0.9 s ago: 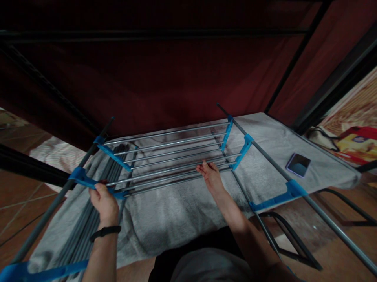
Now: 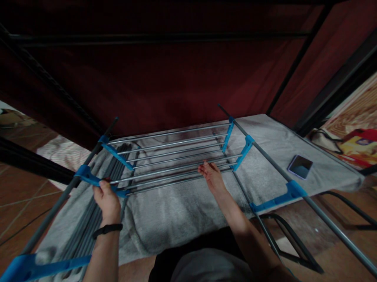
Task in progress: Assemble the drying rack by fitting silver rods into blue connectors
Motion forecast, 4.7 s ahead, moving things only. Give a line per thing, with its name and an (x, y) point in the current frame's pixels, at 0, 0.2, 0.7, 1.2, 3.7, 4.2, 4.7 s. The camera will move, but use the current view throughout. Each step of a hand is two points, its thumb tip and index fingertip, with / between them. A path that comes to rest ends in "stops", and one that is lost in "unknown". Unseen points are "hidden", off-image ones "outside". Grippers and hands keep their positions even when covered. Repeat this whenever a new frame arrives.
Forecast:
right hand: (204, 162)/(207, 167) (208, 161)/(208, 162) (209, 160)/(210, 162) (211, 160)/(212, 161) (213, 163)/(217, 164) stops

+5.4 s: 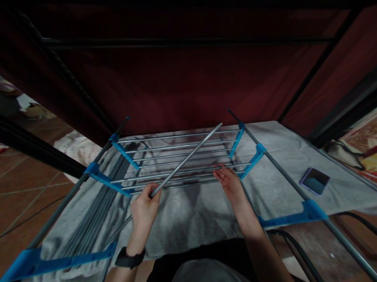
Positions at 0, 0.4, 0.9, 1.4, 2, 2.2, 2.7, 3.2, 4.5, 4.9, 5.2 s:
silver metal rod: (170, 177) (170, 185) (168, 173) (168, 173) (168, 171) (168, 172) (167, 176) (168, 181) (166, 180) (166, 176) (172, 174)
left hand: (158, 188)/(157, 186) (142, 193)/(141, 180) (142, 186)/(144, 173) (141, 184)/(146, 175) (142, 184)/(146, 175) (142, 185)/(146, 175) (143, 185)/(145, 173) (147, 188)/(151, 174) (154, 180)/(162, 170) (162, 176)/(169, 170) (166, 174)/(172, 170)
right hand: (222, 167)/(222, 166) (231, 166)/(233, 167) (232, 166)/(236, 168) (232, 165)/(236, 168) (232, 165)/(234, 169) (232, 164)/(234, 168) (233, 166)/(236, 169) (232, 171)/(235, 171) (234, 166)/(234, 160) (238, 161)/(238, 163) (241, 160)/(242, 162)

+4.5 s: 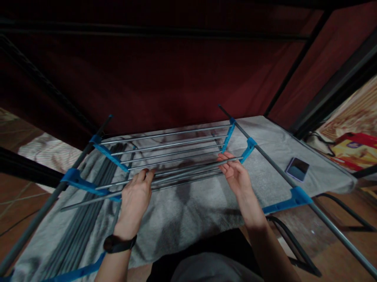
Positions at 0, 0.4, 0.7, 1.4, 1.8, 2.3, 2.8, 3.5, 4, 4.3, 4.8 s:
silver metal rod: (159, 181) (159, 177) (165, 174) (171, 171) (174, 171) (176, 170) (162, 177) (162, 174) (163, 180) stops
left hand: (145, 182)/(154, 171) (154, 177)/(161, 170) (159, 175)/(165, 170) (162, 172)/(166, 169) (163, 173)/(168, 167) (164, 174)/(171, 167) (159, 177)/(165, 170) (156, 179)/(154, 175) (154, 186)/(152, 173) stops
right hand: (227, 162)/(227, 155) (231, 156)/(231, 159) (233, 155)/(234, 157) (233, 154)/(234, 154) (234, 153)/(235, 154) (235, 153)/(235, 153) (232, 155)/(235, 156) (230, 149)/(230, 153) (227, 154)/(226, 156) stops

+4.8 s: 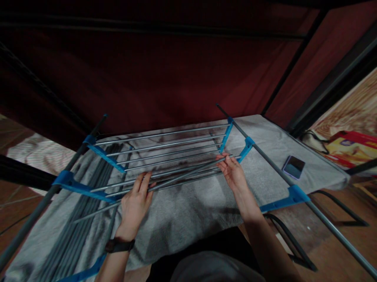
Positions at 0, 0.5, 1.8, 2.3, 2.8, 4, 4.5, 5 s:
silver metal rod: (162, 183) (163, 185) (166, 204) (170, 198) stops
left hand: (149, 188)/(149, 173) (150, 188)/(150, 174) (164, 206)/(167, 201) (158, 205)/(160, 200) stops
right hand: (226, 156)/(224, 156) (226, 155)/(225, 157) (221, 177)/(221, 178) (223, 175)/(224, 176) stops

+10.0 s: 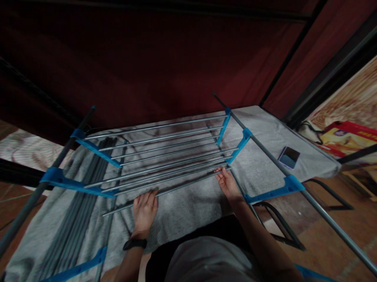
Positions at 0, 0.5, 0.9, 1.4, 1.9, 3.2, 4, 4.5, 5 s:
silver metal rod: (168, 190) (169, 189) (175, 187) (176, 186) (176, 187) (177, 186) (164, 186) (166, 176) (167, 174)
left hand: (155, 198)/(159, 192) (155, 198)/(158, 193) (156, 198)/(157, 192) (155, 198)/(156, 192) (154, 198)/(156, 193) (153, 199)/(155, 193) (135, 200)/(137, 191) (133, 193)/(137, 184) (134, 189)/(136, 181)
right hand: (222, 168)/(223, 169) (223, 168)/(224, 170) (228, 163)/(228, 166) (230, 158)/(229, 158) (230, 157)/(230, 161) (230, 161)/(231, 167) (234, 151)/(235, 154) (233, 142)/(233, 146) (234, 140)/(235, 145)

